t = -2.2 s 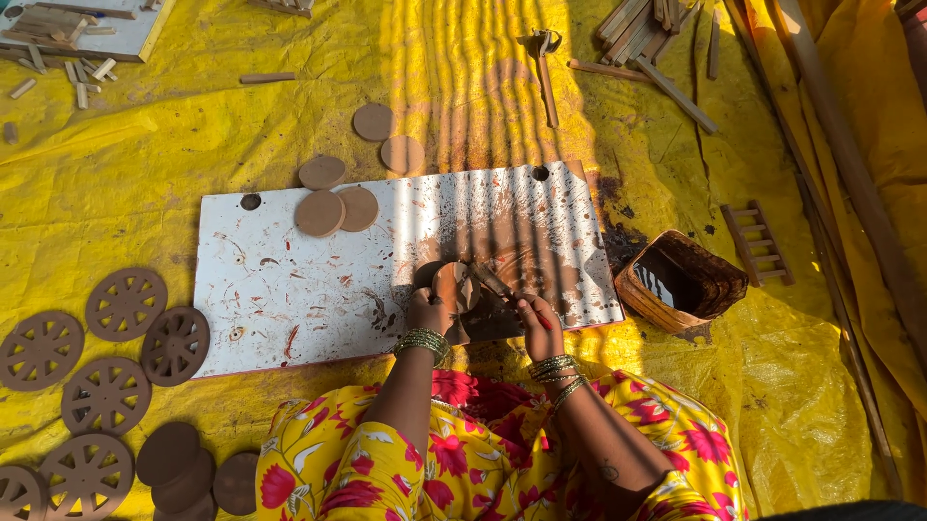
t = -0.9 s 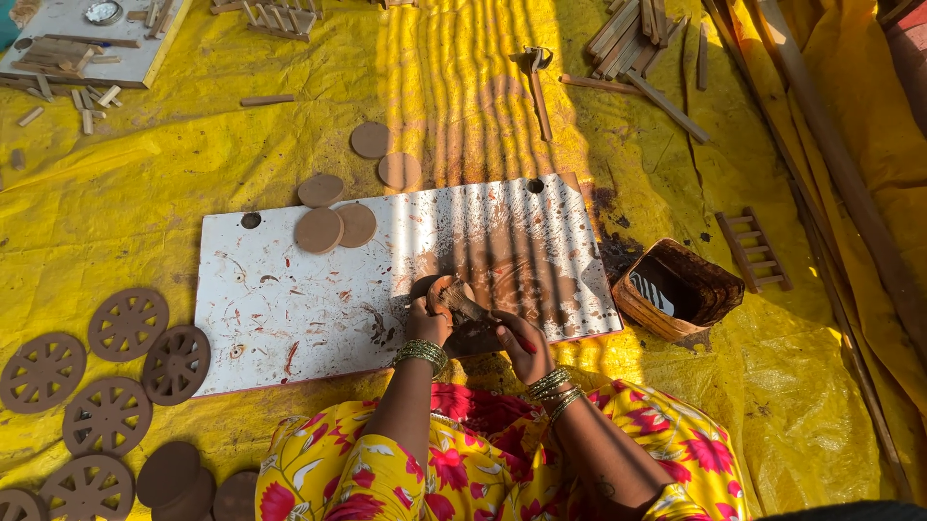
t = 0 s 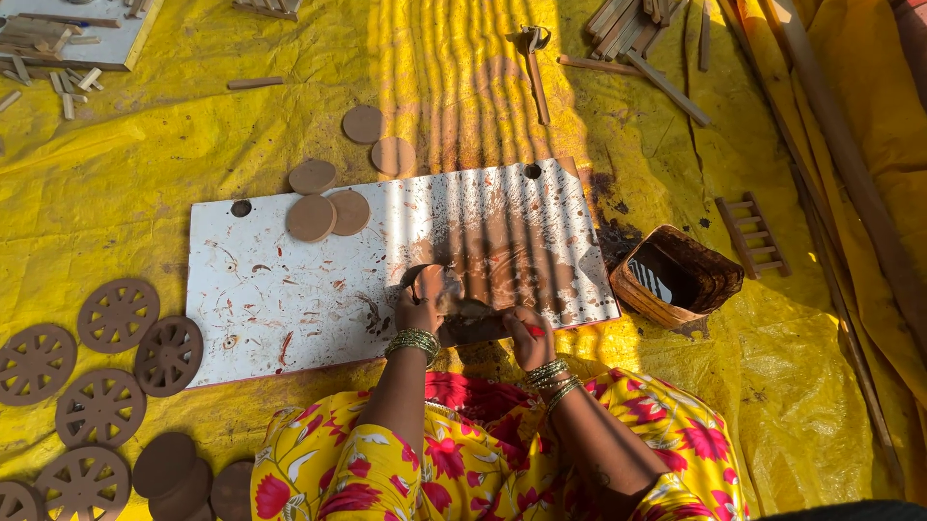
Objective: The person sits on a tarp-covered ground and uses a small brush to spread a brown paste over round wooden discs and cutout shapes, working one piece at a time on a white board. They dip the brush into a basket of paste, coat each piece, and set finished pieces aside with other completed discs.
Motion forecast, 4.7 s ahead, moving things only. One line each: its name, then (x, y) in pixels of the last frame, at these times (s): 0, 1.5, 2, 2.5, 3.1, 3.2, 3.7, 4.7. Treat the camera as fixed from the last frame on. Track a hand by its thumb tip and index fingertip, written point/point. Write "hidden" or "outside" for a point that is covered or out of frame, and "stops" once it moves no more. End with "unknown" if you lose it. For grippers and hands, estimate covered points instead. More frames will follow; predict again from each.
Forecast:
round wooden disc: (442, 289) (468, 314) (453, 300) (449, 292) (454, 295) (446, 292) (441, 281) (438, 296)
red-handled paintbrush: (497, 320) (503, 301) (500, 299) (496, 299) (498, 300) (501, 301) (496, 311) (487, 303)
left hand: (425, 293)/(418, 288) (455, 301)/(441, 294) (439, 296)/(431, 285) (439, 290)/(429, 292) (450, 303)/(434, 288) (443, 298)/(426, 279) (432, 277)/(425, 280) (430, 269)/(425, 265)

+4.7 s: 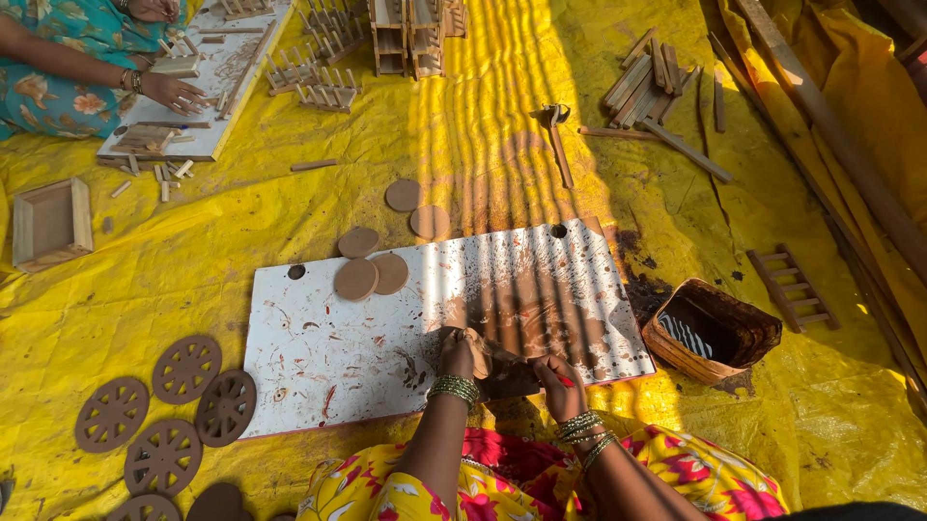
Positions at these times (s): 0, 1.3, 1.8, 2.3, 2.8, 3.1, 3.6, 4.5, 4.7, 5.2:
red-handled paintbrush: (521, 360) (523, 361) (516, 367) (530, 357) (518, 353) (519, 366) (514, 374) (518, 384) (527, 374) (513, 397)
right hand: (535, 363)/(532, 372) (531, 363)/(533, 375) (525, 367)/(523, 361) (534, 368)/(525, 362) (546, 360)/(532, 360) (535, 367)/(527, 367) (531, 376)/(526, 383) (528, 385)/(528, 389) (534, 382)/(531, 382) (523, 399)/(533, 403)

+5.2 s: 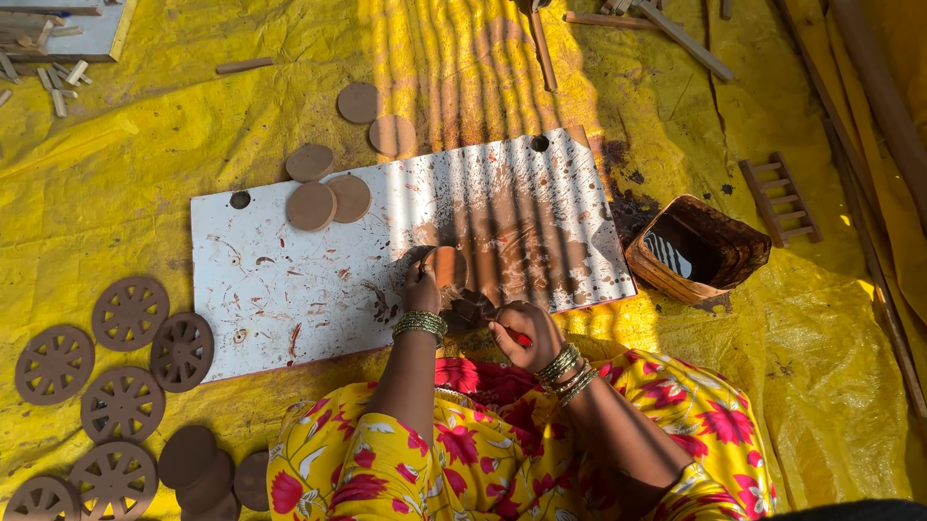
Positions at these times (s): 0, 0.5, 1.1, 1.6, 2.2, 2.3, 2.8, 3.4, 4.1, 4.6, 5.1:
round wooden disc: (448, 271) (447, 270) (459, 271) (454, 271) (454, 271) (456, 275) (465, 268) (448, 243) (459, 227) (469, 241) (461, 263)
red-handled paintbrush: (490, 320) (520, 276) (524, 277) (506, 285) (507, 282) (507, 296) (532, 268) (542, 274) (529, 279) (512, 279) (536, 264)
left hand: (426, 258)/(431, 258) (433, 262)/(428, 255) (455, 278)/(455, 258) (452, 278)/(447, 260) (458, 275)/(450, 257) (458, 279)/(450, 264) (457, 276)/(451, 263) (455, 256)/(446, 246) (461, 245)/(447, 214) (471, 238)/(461, 237) (460, 263)/(447, 256)
right hand: (500, 322)/(510, 325) (528, 291)/(525, 282) (537, 279)/(529, 286) (538, 283)/(527, 284) (526, 288)/(522, 294) (523, 290)/(520, 295) (541, 269)/(534, 269) (573, 259)/(558, 265) (557, 263)/(546, 264) (522, 293)/(520, 282) (533, 275)/(530, 271)

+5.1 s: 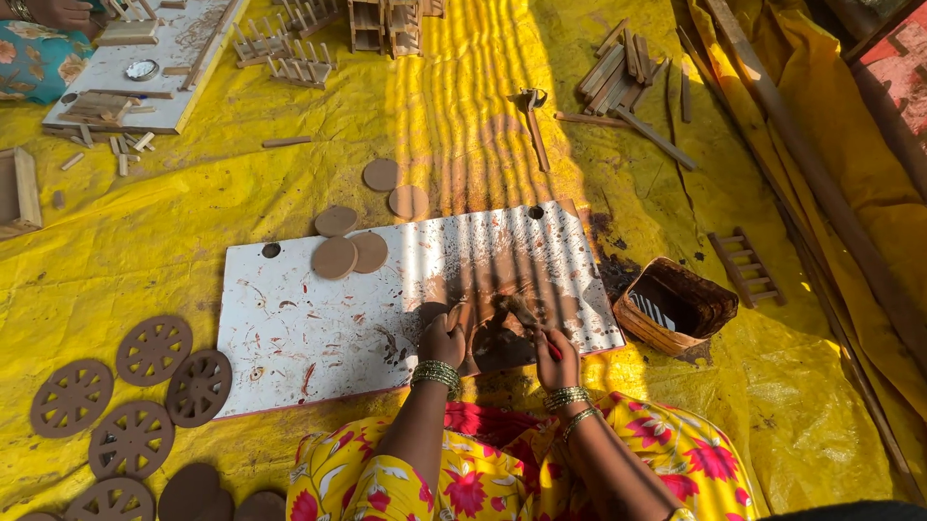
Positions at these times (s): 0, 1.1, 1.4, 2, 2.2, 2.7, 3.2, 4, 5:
red-handled paintbrush: (533, 324) (522, 331) (524, 328) (497, 347) (522, 326) (507, 334) (508, 337) (514, 333) (500, 346)
right hand: (531, 334)/(528, 330) (539, 339)/(525, 338) (541, 333)/(529, 337) (519, 343)/(506, 344) (539, 329)/(526, 330) (533, 335)/(523, 336) (533, 337)/(522, 339) (531, 340)/(524, 344) (521, 347)/(515, 349)

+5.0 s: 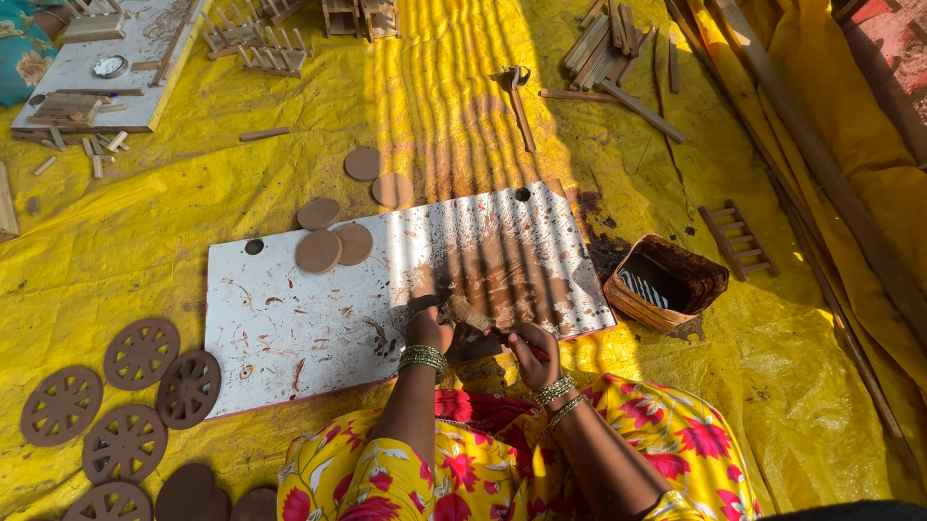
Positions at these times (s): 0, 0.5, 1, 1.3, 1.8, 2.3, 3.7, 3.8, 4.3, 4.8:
red-handled paintbrush: (494, 331) (503, 320) (499, 323) (509, 319) (505, 320) (509, 315) (498, 328) (503, 321) (508, 322) (500, 326)

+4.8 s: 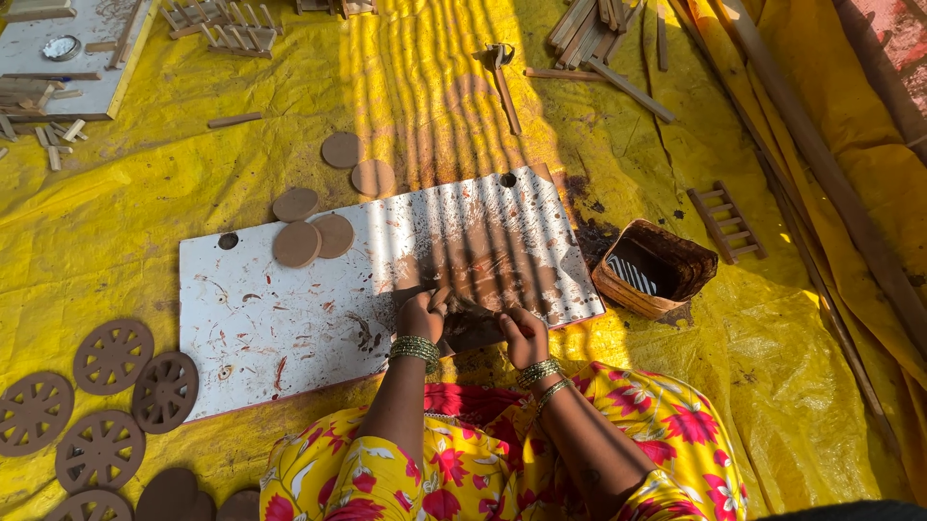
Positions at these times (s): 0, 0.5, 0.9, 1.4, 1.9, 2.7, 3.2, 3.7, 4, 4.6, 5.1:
red-handled paintbrush: (488, 314) (491, 311) (492, 310) (492, 310) (484, 316) (481, 330) (478, 311) (505, 297) (487, 310) (494, 309) (483, 315)
left hand: (443, 303)/(432, 294) (441, 305)/(428, 295) (447, 308)/(436, 299) (444, 309)/(431, 299) (441, 308)/(428, 292) (437, 310)/(428, 294) (431, 286)/(423, 279) (447, 300)/(435, 288) (444, 313)/(435, 295) stops
right hand: (504, 313)/(498, 315) (504, 313)/(497, 318) (507, 315)/(499, 321) (506, 315)/(498, 318) (502, 320)/(493, 319) (494, 336)/(495, 336) (485, 317)/(486, 317) (511, 302)/(511, 298) (498, 318)/(499, 313) stops

